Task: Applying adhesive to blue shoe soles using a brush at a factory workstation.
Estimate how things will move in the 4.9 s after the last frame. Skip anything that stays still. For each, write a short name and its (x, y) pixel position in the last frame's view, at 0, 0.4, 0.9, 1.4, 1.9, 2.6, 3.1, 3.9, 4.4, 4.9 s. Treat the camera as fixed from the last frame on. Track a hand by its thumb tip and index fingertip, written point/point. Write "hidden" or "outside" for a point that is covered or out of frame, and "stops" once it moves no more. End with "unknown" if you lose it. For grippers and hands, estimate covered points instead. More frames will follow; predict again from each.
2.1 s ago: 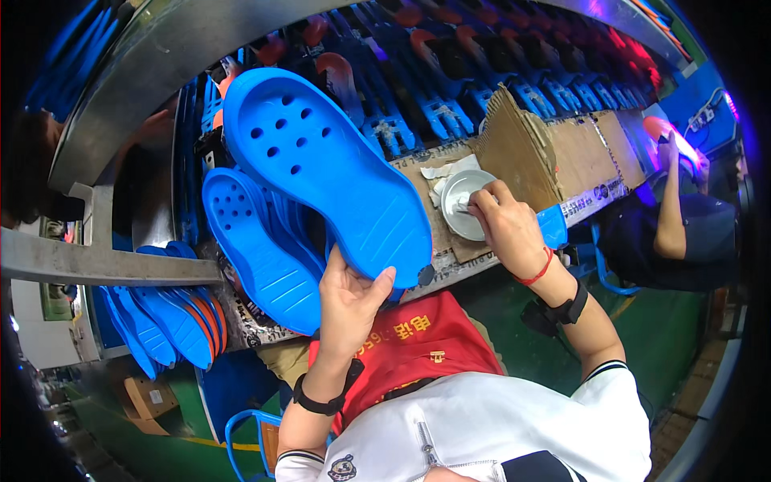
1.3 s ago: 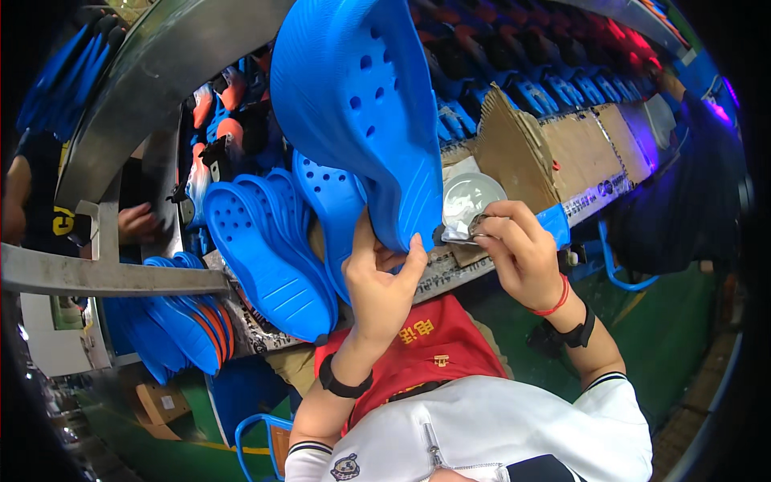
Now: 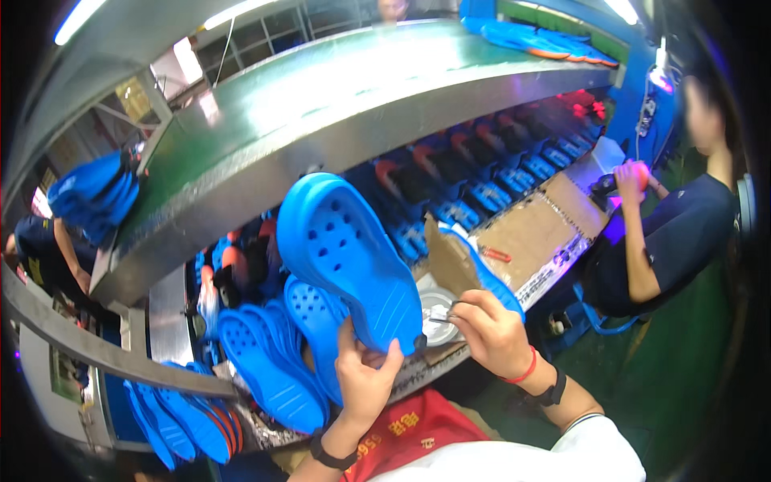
white-tipped adhesive brush: (441, 315) (595, 278) (506, 319) (448, 340) (440, 347) (403, 380) (409, 366) (542, 322) (438, 340) (430, 326)
blue shoe sole: (355, 265) (549, 118) (490, 37) hidden hidden hidden hidden hidden hidden hidden
blue shoe sole: (320, 334) (320, 334) (320, 334) (333, 341) (319, 332) (321, 308) (325, 296) (495, 37) hidden hidden
left hand: (398, 341)/(359, 311) (554, 168)/(524, 156) (464, 348)/(449, 292) (341, 382)/(310, 363) (339, 371)/(320, 347) (369, 376)/(317, 346) (373, 372)/(319, 341) (524, 102)/(501, 84) (273, 414)/(242, 401) (295, 426)/(265, 395)
right hand: (457, 321)/(458, 312) (607, 283)/(608, 282) (522, 323)/(525, 318) (468, 339)/(467, 334) (461, 346)/(460, 340) (422, 379)/(419, 372) (427, 367)/(424, 359) (557, 324)/(561, 320) (447, 347)/(445, 340) (441, 326)/(440, 320)

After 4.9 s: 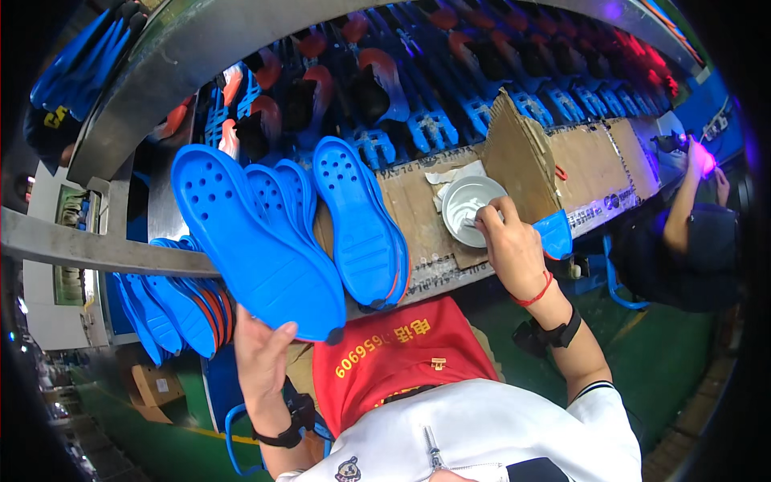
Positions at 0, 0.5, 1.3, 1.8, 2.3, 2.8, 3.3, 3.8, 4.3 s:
white-tipped adhesive brush: (472, 223) (487, 225) (460, 249) (537, 221) (599, 235) (506, 248) (486, 256) (479, 258) (447, 277)
blue shoe sole: (259, 247) (355, 143) (373, 141) (433, 103) hidden hidden hidden hidden hidden
blue shoe sole: (272, 207) (272, 207) (272, 207) (272, 207) (272, 207) (272, 207) (272, 207) (301, 205) (349, 165)
left hand: (294, 324)/(262, 281) (410, 248)/(374, 210) (422, 253)/(381, 213) (464, 236)/(409, 184) (667, 96)/(628, 27) (293, 301)/(273, 285) (283, 293)/(274, 293) (348, 277)/(314, 245) (402, 277)/(348, 241)
right hand: (485, 227)/(486, 219) (507, 229)/(509, 222) (481, 253)/(483, 244) (554, 233)/(560, 224) (614, 246)/(618, 243) (529, 256)/(531, 250) (507, 262)/(509, 254) (501, 267)/(503, 259) (467, 284)/(471, 273)

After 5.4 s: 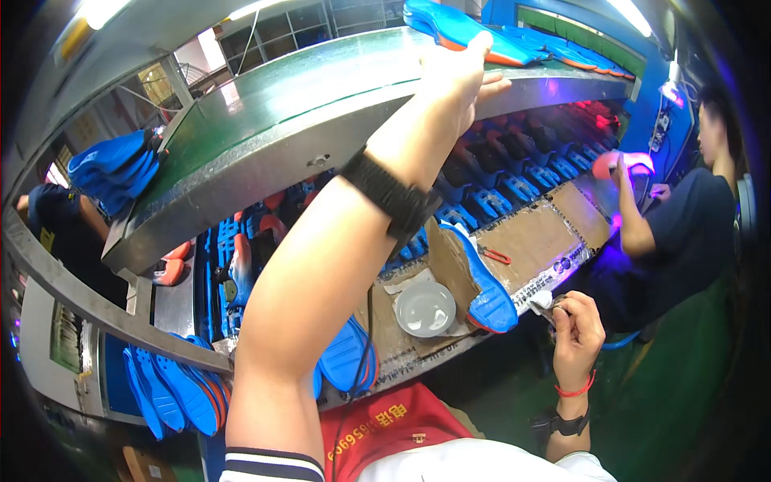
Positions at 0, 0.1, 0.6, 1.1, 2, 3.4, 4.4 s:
white-tipped adhesive brush: (542, 304) (534, 305) (445, 333) (447, 334) (399, 354) (449, 322) (427, 312)
blue shoe sole: (467, 31) (478, 54) hidden hidden hidden hidden hidden
blue shoe sole: (347, 349) (347, 349) (337, 323) (316, 304) (352, 271) hidden hidden
blue shoe sole: (283, 333) (283, 333) (283, 333) (283, 333) (283, 333) (283, 333) (299, 319)
left hand: (499, 42)/(484, 47) (524, 87)/(491, 77) (338, 368)/(314, 345) (332, 353)/(328, 333) (374, 359)/(346, 326) (359, 330)/(324, 284) (308, 372)/(291, 349)
right hand: (558, 308)/(561, 305) (551, 312)/(553, 309) (463, 337)/(465, 330) (464, 335)/(463, 330) (417, 358)/(414, 349) (467, 324)/(466, 318) (438, 312)/(441, 308)

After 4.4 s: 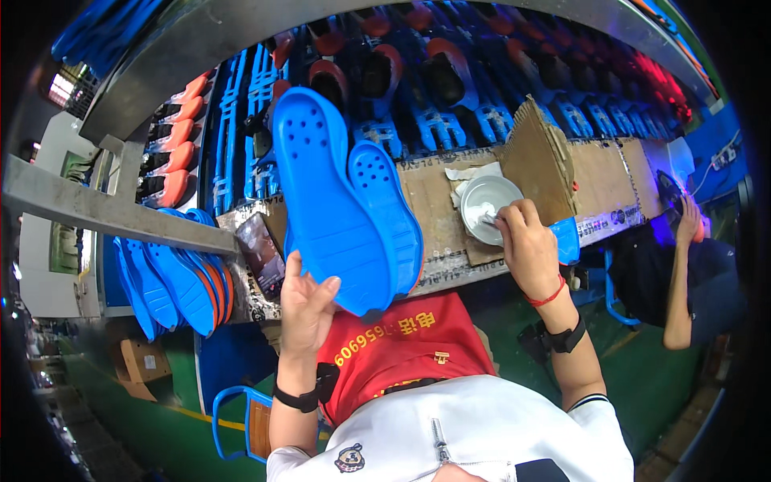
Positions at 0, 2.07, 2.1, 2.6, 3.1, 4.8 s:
white-tipped adhesive brush: (488, 218) (590, 229) (586, 228) (519, 241) (523, 244) (494, 250)
blue shoe sole: (331, 202) outside outside outside outside hidden
stack of blue shoe soles: (106, 29) (106, 29) (106, 29) (106, 29) (104, 41) (348, 216)
left hand: (334, 276)/(312, 240) outside unknown
right hand: (500, 222)/(505, 218) (604, 246)/(609, 239) (602, 244)/(607, 237) (539, 251)/(543, 245) (544, 252)/(547, 245) (517, 253)/(517, 248)

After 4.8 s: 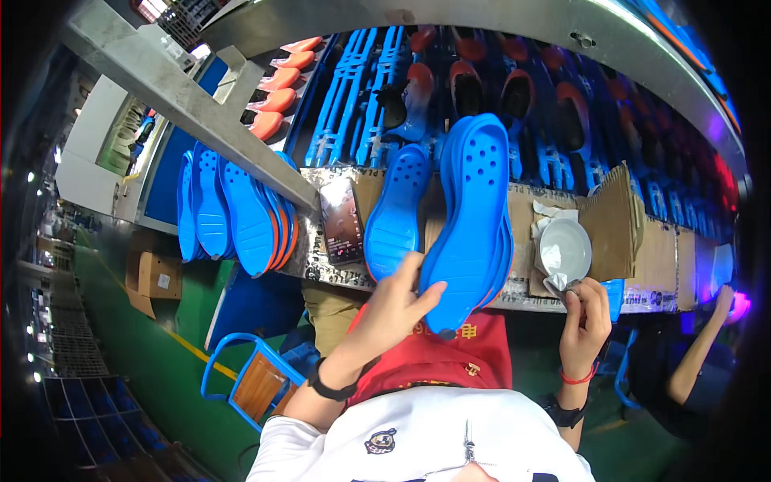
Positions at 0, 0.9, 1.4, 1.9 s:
white-tipped adhesive brush: (558, 286) (515, 286) (513, 284) (608, 297)
blue shoe sole: (470, 227) (499, 158) (516, 167) (636, 148)
left hand: (440, 288)/(427, 271) (485, 279)/(469, 235) (490, 278)/(471, 223) (595, 281)/(582, 202)
right hand: (575, 294)/(577, 290) (531, 300)/(537, 291) (528, 299)/(534, 288) (615, 310)/(621, 307)

